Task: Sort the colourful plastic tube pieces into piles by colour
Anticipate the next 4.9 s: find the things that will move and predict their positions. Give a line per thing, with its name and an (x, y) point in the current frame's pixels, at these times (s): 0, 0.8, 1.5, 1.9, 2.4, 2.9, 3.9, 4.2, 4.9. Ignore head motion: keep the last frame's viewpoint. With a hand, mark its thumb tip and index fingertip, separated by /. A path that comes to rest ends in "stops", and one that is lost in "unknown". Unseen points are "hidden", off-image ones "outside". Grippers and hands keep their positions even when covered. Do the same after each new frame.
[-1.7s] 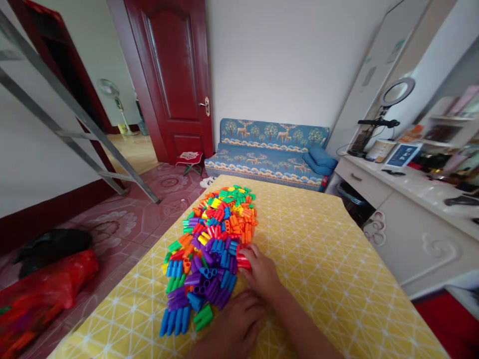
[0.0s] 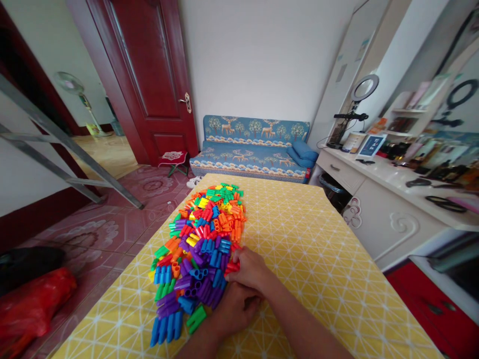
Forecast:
red tube pieces: (234, 264) (314, 210) (306, 214) (313, 219) stops
red tube pieces: (204, 231) (204, 231) (204, 231) (204, 231) (215, 229) (227, 226) (268, 243) (268, 239) (270, 239)
left hand: (256, 301)/(271, 302) (254, 286)/(268, 284) (255, 285)/(267, 282) (255, 286)/(268, 283) (256, 285)/(273, 279) (254, 286)/(270, 282) (270, 248)/(267, 233) (261, 239)/(259, 230) (271, 252)/(266, 231)
right hand: (228, 279)/(234, 264) (311, 210)/(312, 208) (307, 215)/(304, 212) (271, 217)/(268, 207) (212, 240)/(191, 237) (224, 231)/(225, 217) (273, 242)/(270, 231) (281, 238)/(273, 230) (271, 245)/(271, 230)

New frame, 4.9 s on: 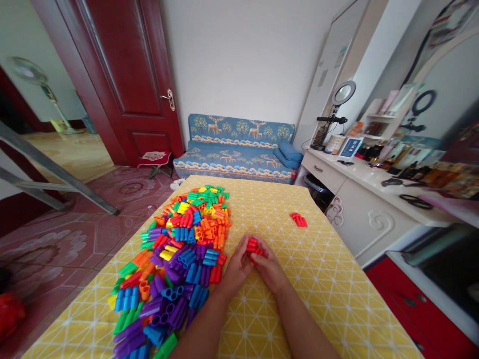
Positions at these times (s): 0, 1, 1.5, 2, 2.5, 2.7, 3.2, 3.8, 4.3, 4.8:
red tube pieces: (299, 219) (299, 219) (299, 219) (299, 219) (299, 219) (299, 219) (299, 219) (258, 225) hidden hidden
red tube pieces: (254, 246) (280, 222) (288, 214) (288, 214) (288, 214) (288, 214) (288, 214) hidden hidden hidden
heap of multicoloured tube pieces: (179, 255) (179, 255) (179, 255) (179, 255) (184, 251) (186, 254) (194, 260) (200, 249) (205, 238) (207, 230)
left hand: (256, 261)/(251, 236) (258, 257)/(254, 239) (258, 258)/(251, 237) (227, 248)/(232, 236) (170, 232)/(168, 222) (178, 235)/(177, 222) (214, 242)/(215, 219) (161, 202)/(160, 201) (189, 195)/(192, 192) (226, 204)/(233, 198)
right hand: (255, 253)/(255, 236) (281, 216)/(282, 209) (253, 232)/(254, 222) (249, 236)/(250, 226) (219, 221)/(223, 211) (217, 224)/(219, 215) (243, 231)/(239, 227) (259, 223)/(256, 218) (216, 188)/(217, 187) (241, 197)/(239, 205)

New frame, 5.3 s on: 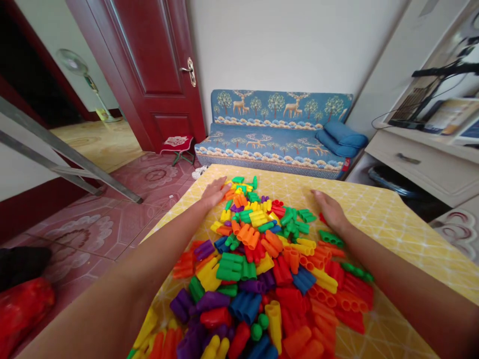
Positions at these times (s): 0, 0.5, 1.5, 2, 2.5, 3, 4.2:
heap of multicoloured tube pieces: (251, 274) (247, 325) hidden hidden outside (279, 331) (266, 277)
left hand: (231, 183)/(227, 177) (254, 203)/(258, 197) outside (128, 321)/(145, 283) (209, 281)/(220, 256) (233, 214)/(237, 207) (243, 195)/(240, 191)
right hand: (316, 192)/(310, 192) (279, 211)/(270, 205) outside (426, 351)/(399, 304) (362, 279)/(333, 259) (316, 230)/(305, 218) (266, 194)/(267, 203)

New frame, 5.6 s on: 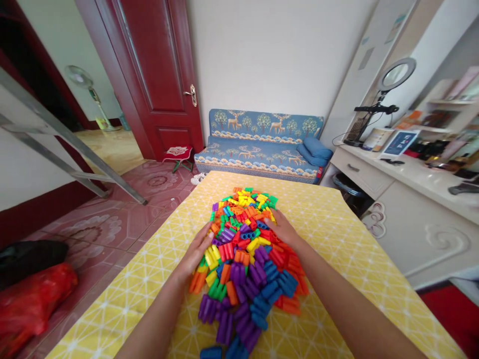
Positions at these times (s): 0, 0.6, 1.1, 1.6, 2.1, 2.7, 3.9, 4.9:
left hand: (212, 232)/(211, 222) (195, 233)/(201, 229) (198, 235)/(205, 231) (198, 236)/(206, 231) (205, 236)/(208, 231) (208, 243)/(210, 236) (206, 242)/(210, 236) (196, 242)/(201, 241)
right hand: (265, 216)/(271, 208) outside (243, 344)/(231, 316) (237, 346)/(228, 309) (258, 332)/(252, 303) (255, 277)/(247, 263) (282, 248)/(279, 235) (258, 270)/(245, 245)

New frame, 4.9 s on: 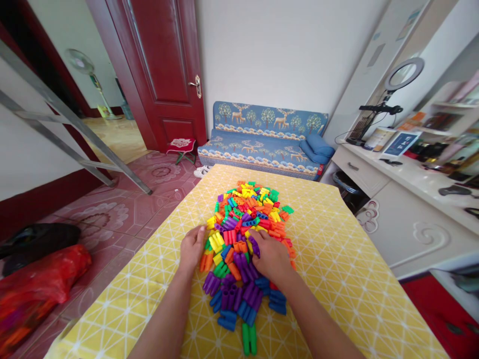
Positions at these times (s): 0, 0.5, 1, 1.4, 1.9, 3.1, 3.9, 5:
purple tube pieces: (254, 245) (276, 250) (313, 238) (318, 230) (313, 212) (326, 211) stops
purple tube pieces: (242, 264) (242, 264) (242, 264) (242, 264) (242, 264) (242, 258) (258, 248) (274, 236)
left hand: (204, 227)/(208, 228) (221, 227)/(220, 220) (220, 227)/(219, 222) (220, 228)/(218, 223) (220, 229)/(218, 223) (223, 227)/(220, 218) (251, 244)/(256, 237) (276, 239)/(277, 223)
right hand: (259, 253)/(248, 232) (277, 243)/(279, 235) (308, 228)/(310, 227) (321, 228)/(339, 225) (315, 215)/(313, 209) (241, 263)/(243, 242) (262, 255)/(258, 239) (279, 229)/(270, 228)

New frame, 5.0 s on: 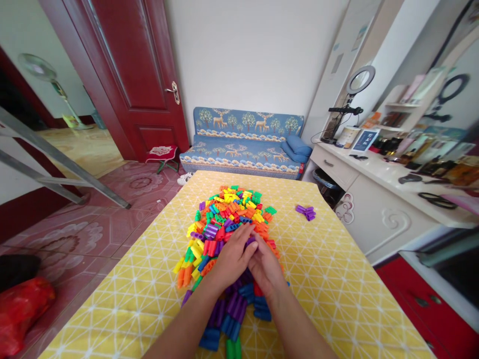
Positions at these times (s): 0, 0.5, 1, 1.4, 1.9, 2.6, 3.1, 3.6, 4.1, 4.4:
purple tube pieces: (251, 241) (314, 217) (311, 218) stops
purple and blue tube pieces: hidden hidden hidden hidden hidden (236, 252) (233, 238) (231, 236) (235, 238) (236, 239)
purple tube pieces: hidden hidden hidden (232, 279) (232, 279) (232, 279) (232, 279) (230, 278) (245, 259) (246, 256)
left hand: (256, 243)/(257, 227) (248, 238)/(244, 219) (247, 237)/(244, 219) (246, 235)/(244, 219) (232, 246)/(237, 241) (233, 257)/(238, 250) (232, 236)/(234, 238) (229, 235)/(232, 233) stops
right hand: (257, 233)/(249, 233) (314, 217)/(315, 214) (303, 223)/(323, 218) (302, 217)/(318, 213) (252, 256)/(246, 251) (240, 280)/(240, 278) (230, 295)/(230, 268) (226, 294)/(229, 270) (240, 255)/(242, 244) (241, 249)/(246, 233)

